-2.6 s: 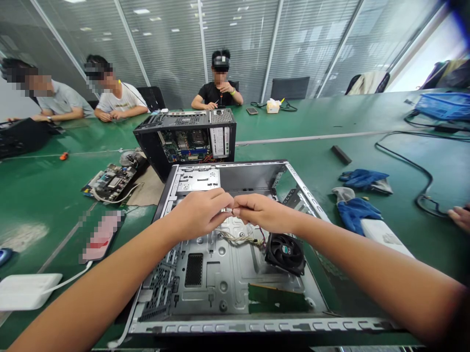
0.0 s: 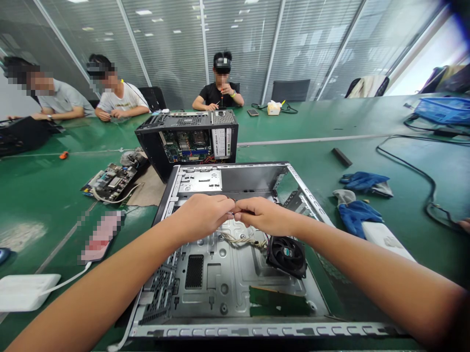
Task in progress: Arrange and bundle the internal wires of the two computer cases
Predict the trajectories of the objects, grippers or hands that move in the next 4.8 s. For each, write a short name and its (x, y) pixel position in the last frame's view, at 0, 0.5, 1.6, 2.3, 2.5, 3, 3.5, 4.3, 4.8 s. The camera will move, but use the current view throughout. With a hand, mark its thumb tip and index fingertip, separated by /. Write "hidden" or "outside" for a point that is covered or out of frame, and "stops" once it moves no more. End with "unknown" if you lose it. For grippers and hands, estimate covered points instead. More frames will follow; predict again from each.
left hand: (230, 214)/(224, 216) (230, 214)/(224, 216) (226, 215)/(222, 218) (223, 215)/(222, 220) (227, 215)/(221, 220) (230, 215)/(224, 215) (217, 213)/(223, 216) (231, 218)/(228, 220) (229, 216)/(226, 222)
right hand: (238, 217)/(241, 223) (239, 216)/(241, 223) (238, 217)/(244, 223) (235, 219)/(242, 223) (237, 220)/(242, 223) (238, 219)/(242, 221) (241, 222)/(242, 224) (247, 222)/(247, 226) (245, 223)/(247, 227)

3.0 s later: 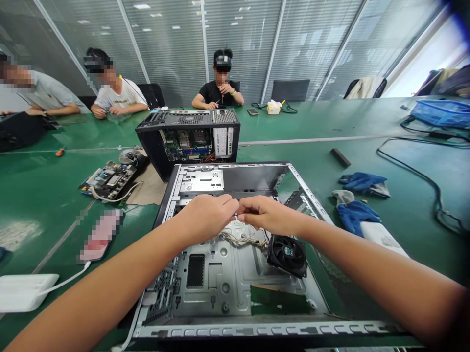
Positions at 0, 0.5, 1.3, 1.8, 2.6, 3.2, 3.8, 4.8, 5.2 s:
left hand: (232, 214)/(227, 215) (219, 212)/(225, 216) (234, 218)/(230, 220) (231, 216)/(228, 221) (236, 217)/(234, 221) (233, 220)/(234, 222) (230, 218)/(233, 224) stops
right hand: (241, 219)/(245, 221) (243, 222)/(245, 224) (249, 222)/(249, 226) (248, 223)/(249, 227) (250, 223)/(248, 227) (245, 224)/(251, 228) (243, 223)/(251, 228) (246, 224)/(247, 229) (249, 226)/(248, 230)

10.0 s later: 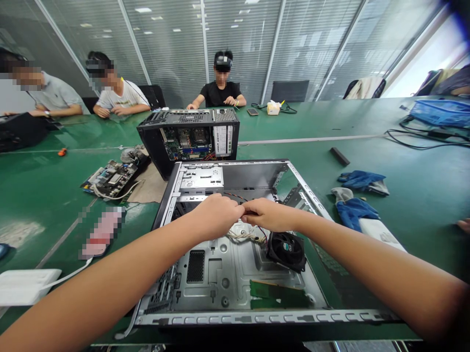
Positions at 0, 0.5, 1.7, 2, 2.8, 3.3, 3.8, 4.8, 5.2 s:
left hand: (228, 217)/(232, 217) (229, 217)/(232, 218) (231, 219)/(231, 221) (225, 219)/(230, 220) (228, 216)/(230, 217) (226, 213)/(228, 218) (229, 210)/(232, 210) (236, 212)/(236, 212) (234, 207)/(234, 212)

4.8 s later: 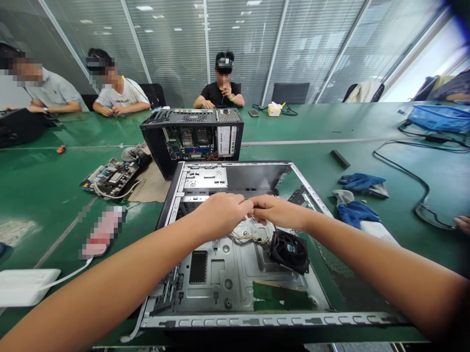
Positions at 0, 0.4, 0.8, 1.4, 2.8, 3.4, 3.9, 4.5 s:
left hand: (241, 213)/(241, 212) (239, 208)/(239, 213) (239, 206)/(236, 213) (237, 208)/(233, 213) (235, 216)/(233, 218) (239, 213)/(234, 216) stops

